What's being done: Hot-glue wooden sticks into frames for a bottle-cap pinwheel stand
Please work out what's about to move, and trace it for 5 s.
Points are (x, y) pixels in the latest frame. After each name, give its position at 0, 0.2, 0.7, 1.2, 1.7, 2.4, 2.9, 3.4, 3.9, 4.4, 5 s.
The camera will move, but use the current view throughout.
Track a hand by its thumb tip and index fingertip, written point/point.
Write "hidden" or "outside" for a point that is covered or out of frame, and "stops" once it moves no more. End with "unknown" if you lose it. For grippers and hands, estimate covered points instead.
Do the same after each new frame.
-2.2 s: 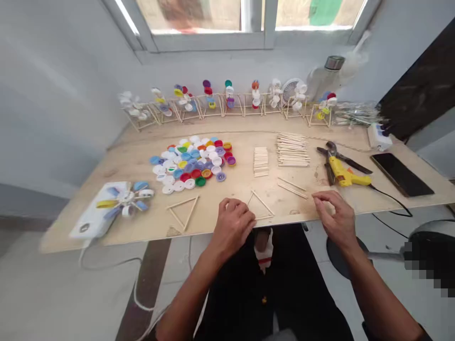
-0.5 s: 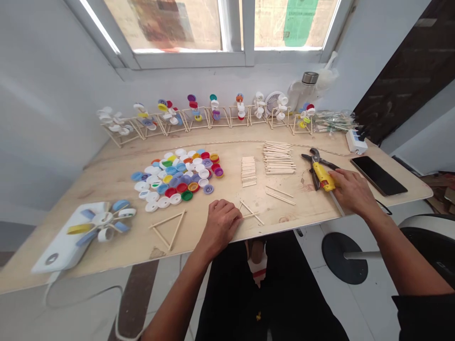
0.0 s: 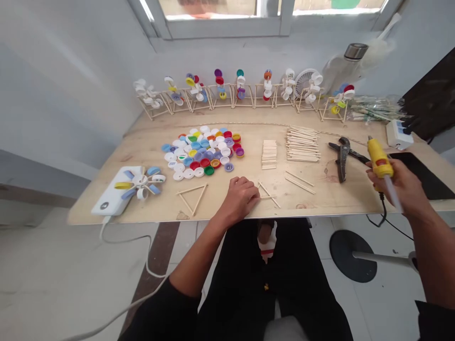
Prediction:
yellow hot glue gun: (380, 162) (358, 179) (312, 209) (306, 209) (306, 209) (314, 209) (321, 216) (396, 196) (321, 220) (284, 220) (268, 215)
right hand: (365, 174)/(367, 167) (350, 193)/(341, 187) (308, 222)/(309, 225) (304, 221)/(313, 228) (304, 220)/(314, 229) (310, 222)/(326, 233) (315, 227)/(312, 227) (384, 226)/(371, 214) (311, 231)/(308, 227) (279, 233)/(280, 232) (265, 226)/(271, 228)

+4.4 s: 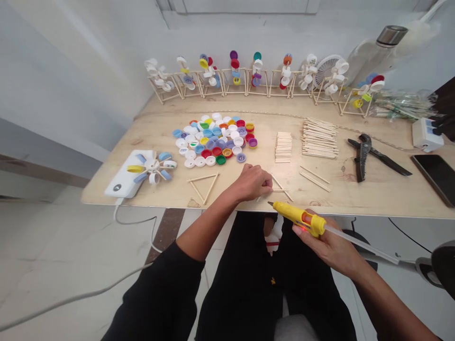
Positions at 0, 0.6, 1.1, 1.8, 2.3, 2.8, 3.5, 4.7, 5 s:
yellow hot glue gun: (301, 217) (283, 210) (282, 211) (281, 212) (301, 210) (414, 193) (376, 175) (383, 183) (383, 183)
thin wooden stick: (277, 190) (276, 191) (276, 191) (276, 191) (276, 191) (277, 190) (277, 191) (278, 200) (275, 202)
left hand: (268, 190)/(268, 193) (267, 189)/(267, 193) (266, 189)/(266, 193) (266, 189)/(266, 193) (267, 190)/(267, 193) (267, 190)/(267, 193) (269, 190)/(268, 193) (273, 200)/(270, 204) (266, 201)/(264, 204)
right hand: (295, 229)/(294, 228) (280, 221)/(284, 223) (279, 221)/(286, 223) (280, 223)/(287, 225) (293, 223)/(292, 225) (385, 200)/(384, 192) (383, 180)/(375, 172) (293, 203)/(290, 204) (291, 203)/(289, 206)

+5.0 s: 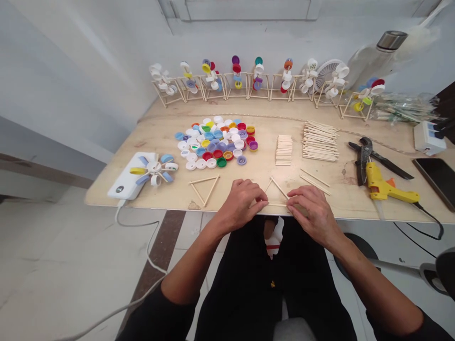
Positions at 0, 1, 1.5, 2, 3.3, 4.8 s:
left hand: (266, 204)/(264, 206) (251, 203)/(257, 205) (252, 204)/(257, 205) (257, 206)/(259, 205) (275, 205)/(274, 207) (276, 206)/(274, 207)
right hand: (291, 206)/(289, 209) (289, 204)/(287, 207) (289, 205)/(287, 208) (289, 205)/(288, 208) (303, 201)/(292, 200) (298, 206)/(289, 205)

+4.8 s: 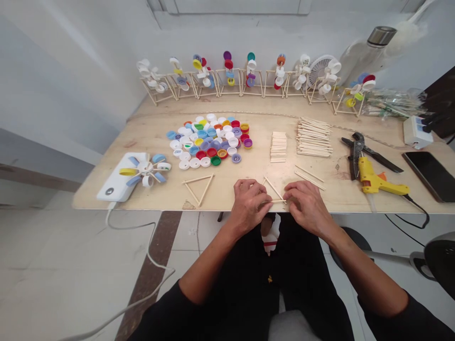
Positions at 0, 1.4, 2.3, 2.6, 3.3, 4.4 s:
left hand: (271, 202)/(270, 204) (272, 203)/(270, 206) (259, 199)/(263, 196) (243, 203)/(251, 201) (247, 204)/(254, 203) (249, 203)/(254, 203)

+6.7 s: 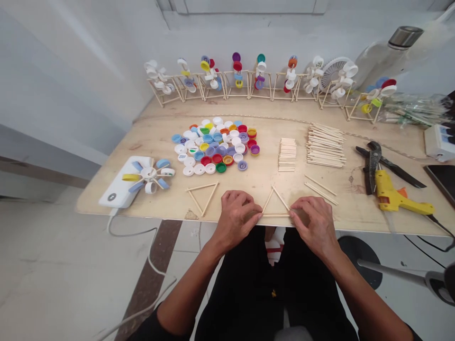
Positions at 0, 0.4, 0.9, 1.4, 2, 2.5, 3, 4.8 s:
triangular wooden stick frame: (274, 206) (274, 205) (276, 207) (281, 208) (257, 201) (258, 202) (238, 202) (220, 202)
thin wooden stick: (275, 215) (275, 215) (277, 217) (281, 217) (261, 210) (263, 209) (244, 209) hidden
left hand: (259, 213)/(261, 215) (259, 213)/(260, 214) (259, 212)/(262, 212) (279, 219)/(276, 219) (259, 212)/(256, 216) (262, 217)/(261, 217) (240, 212)/(239, 216) unknown
right hand: (294, 212)/(293, 211) (293, 211)/(292, 211) (305, 210)/(299, 209) (308, 212)/(303, 210) (309, 214)/(303, 211) (308, 214)/(302, 213) (307, 215)/(303, 214) (304, 216)/(300, 216)

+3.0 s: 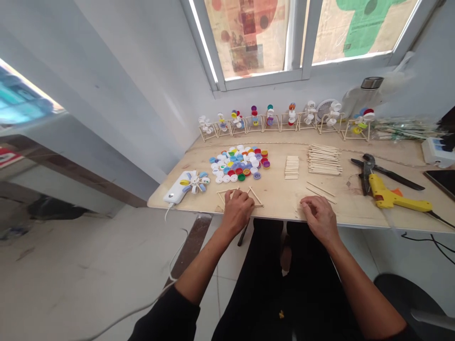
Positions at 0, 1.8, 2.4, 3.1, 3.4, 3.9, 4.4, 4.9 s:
triangular wooden stick frame: (252, 199) (239, 199) stops
thin wooden stick: (256, 206) hidden (238, 205) stops

